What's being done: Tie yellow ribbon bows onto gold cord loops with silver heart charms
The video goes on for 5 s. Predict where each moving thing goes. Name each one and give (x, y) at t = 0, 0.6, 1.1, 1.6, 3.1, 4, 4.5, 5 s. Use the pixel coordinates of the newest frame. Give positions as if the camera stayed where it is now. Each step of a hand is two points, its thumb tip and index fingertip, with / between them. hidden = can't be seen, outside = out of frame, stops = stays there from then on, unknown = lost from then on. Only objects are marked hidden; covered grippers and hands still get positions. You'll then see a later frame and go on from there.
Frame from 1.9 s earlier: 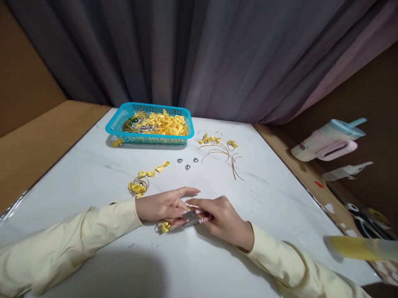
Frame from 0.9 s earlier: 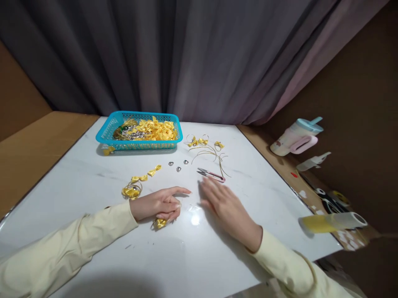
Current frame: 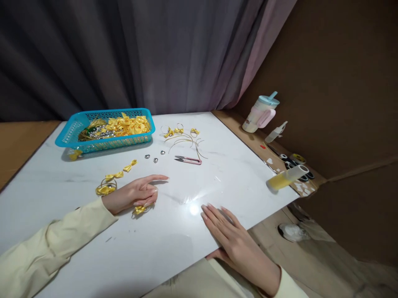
right hand: (208, 251)/(201, 217) (226, 249)/(217, 241) (229, 248)/(219, 246) (231, 250)/(220, 244) (264, 239)/(243, 219) (283, 221)/(282, 210) (349, 151)/(348, 151) (282, 152)/(280, 153)

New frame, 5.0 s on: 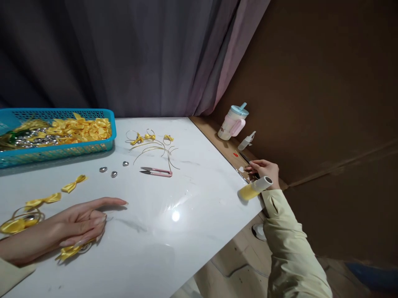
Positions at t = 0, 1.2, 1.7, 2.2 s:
yellow bow with gold cord loop: (72, 251) (93, 236) (84, 234) (91, 222)
left hand: (105, 219)/(126, 204) (105, 204)/(120, 196) (102, 211)/(118, 198) (93, 196)/(102, 191)

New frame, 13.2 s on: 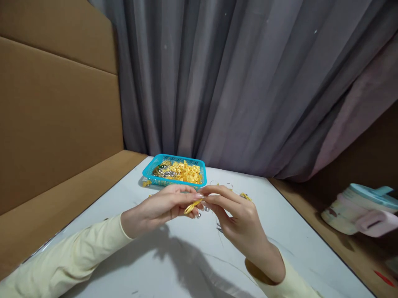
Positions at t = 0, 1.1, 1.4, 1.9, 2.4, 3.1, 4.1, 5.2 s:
yellow ribbon bow: (193, 205) (201, 206) (202, 215) (205, 215) (202, 196) (202, 197) (202, 201) (202, 201)
gold cord: hidden (221, 251) (221, 253) (223, 251) (234, 253) (231, 259) (232, 260) (229, 258)
left hand: (205, 195)/(200, 200) (203, 204)/(210, 205) (202, 213)/(200, 219) (202, 213)/(203, 217) (200, 197)/(198, 206) (201, 196)/(192, 204) (201, 201)/(202, 214) (202, 201)/(202, 213)
right hand: (213, 200)/(201, 207) (216, 205)/(205, 215) (217, 208)/(209, 223) (219, 206)/(212, 217) (227, 206)/(218, 215) (220, 213)/(210, 217) (228, 223)/(215, 226) (228, 221)/(215, 227)

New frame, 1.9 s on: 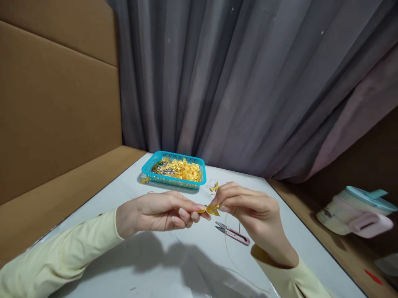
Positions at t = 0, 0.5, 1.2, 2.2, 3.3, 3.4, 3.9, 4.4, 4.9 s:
yellow ribbon bow: (209, 211) (205, 192) (206, 193) (206, 196) (207, 196) (207, 196) (207, 196) (205, 192) (205, 193)
gold cord: (227, 247) (237, 249) (233, 254) (236, 255) (233, 254) (233, 254) (232, 254) (231, 259) (230, 263)
left hand: (204, 210)/(205, 213) (203, 193)/(200, 203) (203, 192)/(195, 200) (204, 197)/(204, 210) (205, 197)/(205, 209) (205, 197)/(204, 209) (205, 197)/(203, 210) (205, 192)/(200, 205) (203, 197)/(202, 207)
right hand: (222, 203)/(215, 213) (230, 203)/(221, 211) (223, 209)/(212, 213) (231, 219)/(219, 222) (232, 217)/(218, 223) (232, 217)/(218, 222) (232, 218)/(219, 226) (222, 218)/(211, 224) (218, 208)/(208, 216)

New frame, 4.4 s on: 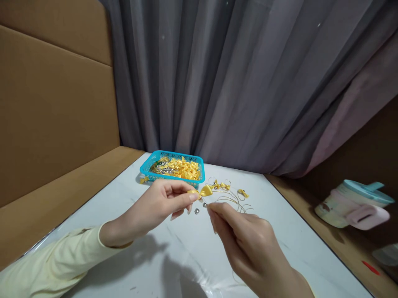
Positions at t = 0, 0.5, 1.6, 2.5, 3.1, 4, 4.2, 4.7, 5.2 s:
yellow ribbon bow: (201, 193) (201, 194) (214, 227) (205, 213) (209, 230) (216, 238) (211, 225) (209, 222) (207, 210)
gold cord: (228, 260) (227, 264) (210, 250) (200, 244) (212, 255) (215, 264) (214, 256) (208, 246) (202, 236)
left hand: (202, 193)/(197, 206) (200, 197)/(199, 208) (207, 222)/(204, 234) (206, 212)/(209, 225) (213, 221)/(232, 244) (214, 232)/(220, 256) (211, 218)/(216, 241) (213, 216)/(221, 232) (207, 203)/(211, 214)
right hand: (219, 218)/(208, 225) (216, 209)/(206, 216) (212, 206)/(211, 194) (207, 199)/(212, 187) (217, 206)/(225, 193) (211, 210)/(218, 192) (209, 205)/(216, 207) (202, 205)/(211, 214) (199, 195)/(203, 202)

